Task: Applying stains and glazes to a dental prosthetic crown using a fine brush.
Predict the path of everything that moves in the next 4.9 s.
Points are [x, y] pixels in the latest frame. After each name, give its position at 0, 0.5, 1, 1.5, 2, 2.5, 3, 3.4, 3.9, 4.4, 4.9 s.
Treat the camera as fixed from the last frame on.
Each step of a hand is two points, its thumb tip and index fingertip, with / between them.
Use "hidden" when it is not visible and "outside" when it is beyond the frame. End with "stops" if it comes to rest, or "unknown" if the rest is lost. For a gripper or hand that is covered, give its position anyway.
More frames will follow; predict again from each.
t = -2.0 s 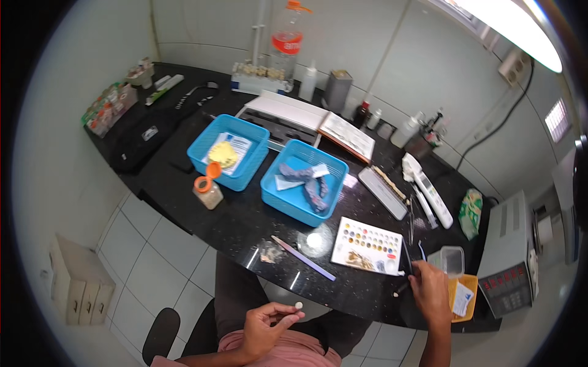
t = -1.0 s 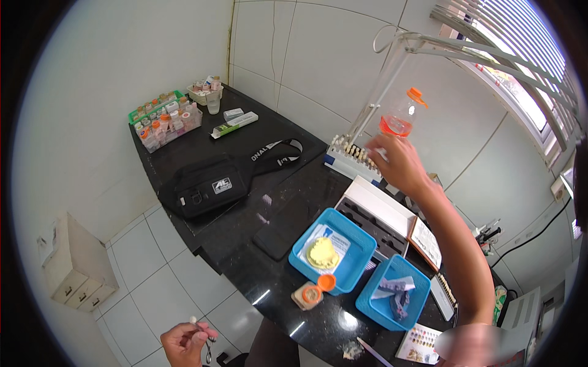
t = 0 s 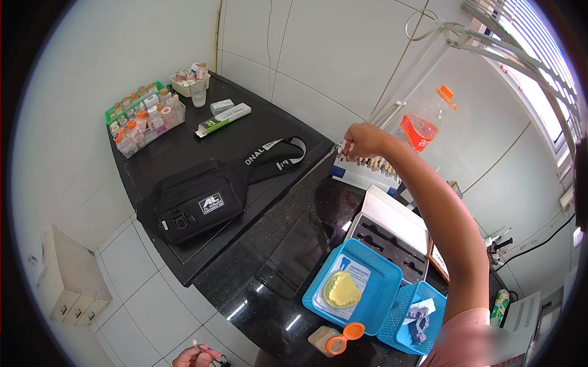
dental crown clamped on metal forceps: [195, 342] [194, 343] [199, 349] [254, 366] outside outside outside outside outside outside outside
shade guide tab with two sample teeth: [346, 150] [351, 146] [351, 143] [409, 164] outside outside outside outside outside outside outside
left hand: [206, 354]/[211, 351] [205, 355]/[212, 353] [211, 361]/[216, 357] outside outside outside outside outside outside outside outside
right hand: [354, 158]/[350, 151] [351, 156]/[351, 154] [349, 147]/[350, 147] [413, 168]/[401, 169] outside outside outside outside outside outside outside

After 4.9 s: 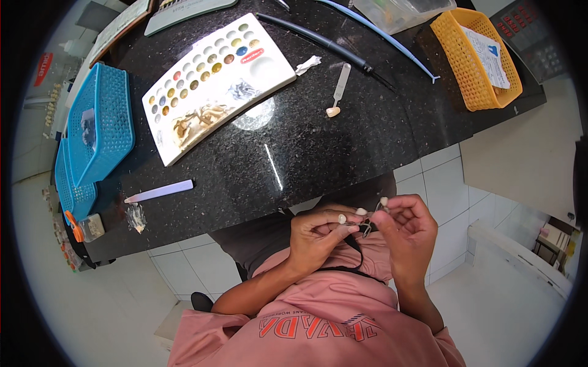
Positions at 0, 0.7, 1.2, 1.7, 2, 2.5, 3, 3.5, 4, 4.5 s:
dental crown clamped on metal forceps: [342, 219] [367, 207] [371, 208] [374, 210] [374, 213] [376, 217] [290, 255] [247, 258] [244, 240] [249, 235]
dark-handled fine brush: [322, 41] [322, 41] [322, 41] [322, 41] [322, 41] [322, 41] [322, 41] [316, 40] [339, 32] [489, 52]
shade guide tab with two sample teeth: [377, 211] [411, 208] [410, 201] [409, 201] [408, 202] [426, 218] [276, 151] [275, 140] stops
left hand: [350, 226]/[354, 219] [382, 209]/[384, 202] [390, 210]/[386, 199] [395, 213]/[389, 202] [395, 215]/[389, 204] [389, 216]/[390, 208] [312, 249]/[307, 242] [267, 254]/[263, 249] [258, 240]/[255, 233] [264, 240]/[257, 228]
right hand: [375, 216]/[385, 201] [399, 206]/[401, 198] [396, 203]/[407, 185] [395, 203]/[406, 185] [394, 205]/[405, 186] [413, 220]/[422, 208] [279, 150]/[286, 143] [372, 67]/[366, 45] [389, 58]/[370, 26] [424, 21]/[430, 11]

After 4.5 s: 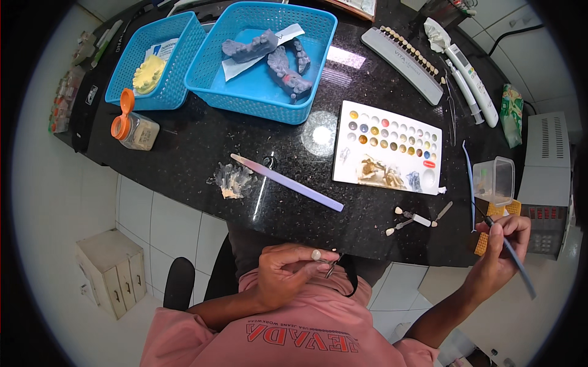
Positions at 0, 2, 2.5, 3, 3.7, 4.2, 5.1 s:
dental crown clamped on metal forceps: [316, 255] hidden hidden [292, 284] [357, 268] [360, 267] [362, 266]
dark-handled fine brush: [508, 248] [457, 179] [455, 180] [501, 176] [413, 294] stops
right hand: [500, 224]/[503, 216] [399, 159]/[407, 159] [396, 158]/[406, 159] [480, 178]/[494, 152] [388, 285]/[406, 275] [385, 287]/[402, 277] [384, 288]/[399, 279]

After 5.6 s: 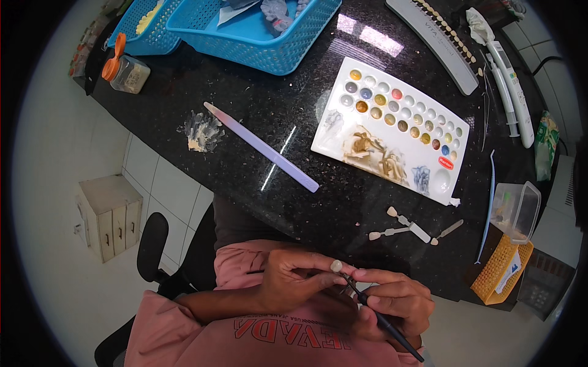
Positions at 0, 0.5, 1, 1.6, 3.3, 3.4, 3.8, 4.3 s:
dark-handled fine brush: [384, 320] [381, 319] [383, 320] [383, 320] [388, 326] [388, 327] [385, 323] [397, 326]
right hand: [351, 302]/[372, 299] [346, 302]/[367, 296] [348, 301]/[368, 296] [353, 303]/[376, 298] [359, 307]/[377, 300] [356, 307]/[375, 300] [353, 302]/[370, 298] [371, 317]/[389, 301]

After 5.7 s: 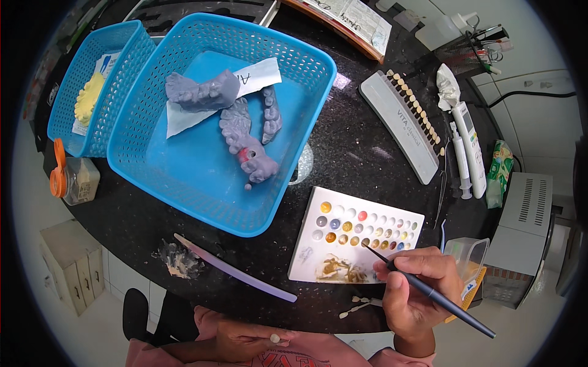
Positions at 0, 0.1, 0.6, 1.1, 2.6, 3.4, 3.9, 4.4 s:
dental crown clamped on metal forceps: [275, 339] [274, 340] [274, 344] [275, 344] [283, 315] stops
dark-handled fine brush: [432, 294] [434, 291] [427, 280] [422, 280] [332, 363] stops
left hand: [281, 345]/[284, 336] [283, 347]/[287, 339] [285, 348]/[290, 340] [283, 349]/[290, 340] [288, 330]/[294, 322] stops
right hand: [388, 273]/[404, 262] [388, 268]/[402, 259] [373, 260]/[385, 253] [371, 262]/[383, 254] [304, 348]/[315, 348] stops

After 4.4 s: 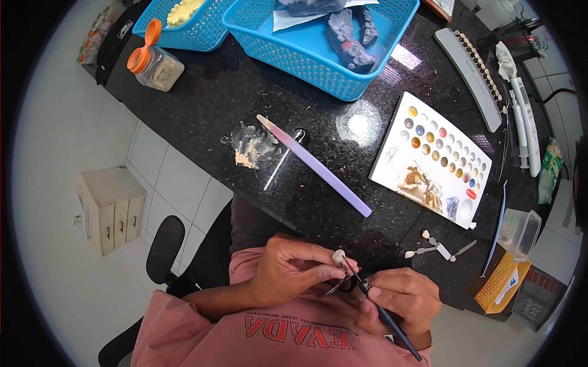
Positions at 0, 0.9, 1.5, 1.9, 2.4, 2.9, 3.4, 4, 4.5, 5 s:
dental crown clamped on metal forceps: [339, 257] [342, 258] [343, 257] [343, 258] [339, 262] [318, 266] [314, 272] [324, 267] [332, 263] [343, 262]
dark-handled fine brush: [384, 316] [388, 317] [390, 317] [390, 315] [447, 301] [512, 199] [497, 207] [499, 204] [513, 246] [409, 317]
left hand: [341, 275]/[347, 265] [341, 276]/[347, 264] [343, 275]/[350, 263] [344, 274]/[350, 262] [342, 277]/[344, 266] [324, 272]/[325, 263] [321, 278]/[321, 264] unknown
right hand: [355, 295]/[374, 288] [356, 299]/[374, 293] [359, 298]/[377, 291] [356, 299]/[376, 291] [428, 285]/[449, 266] [467, 176]/[474, 168] [451, 179]/[459, 173] [452, 180]/[459, 171] [491, 236]/[493, 221] [373, 294]/[389, 290]

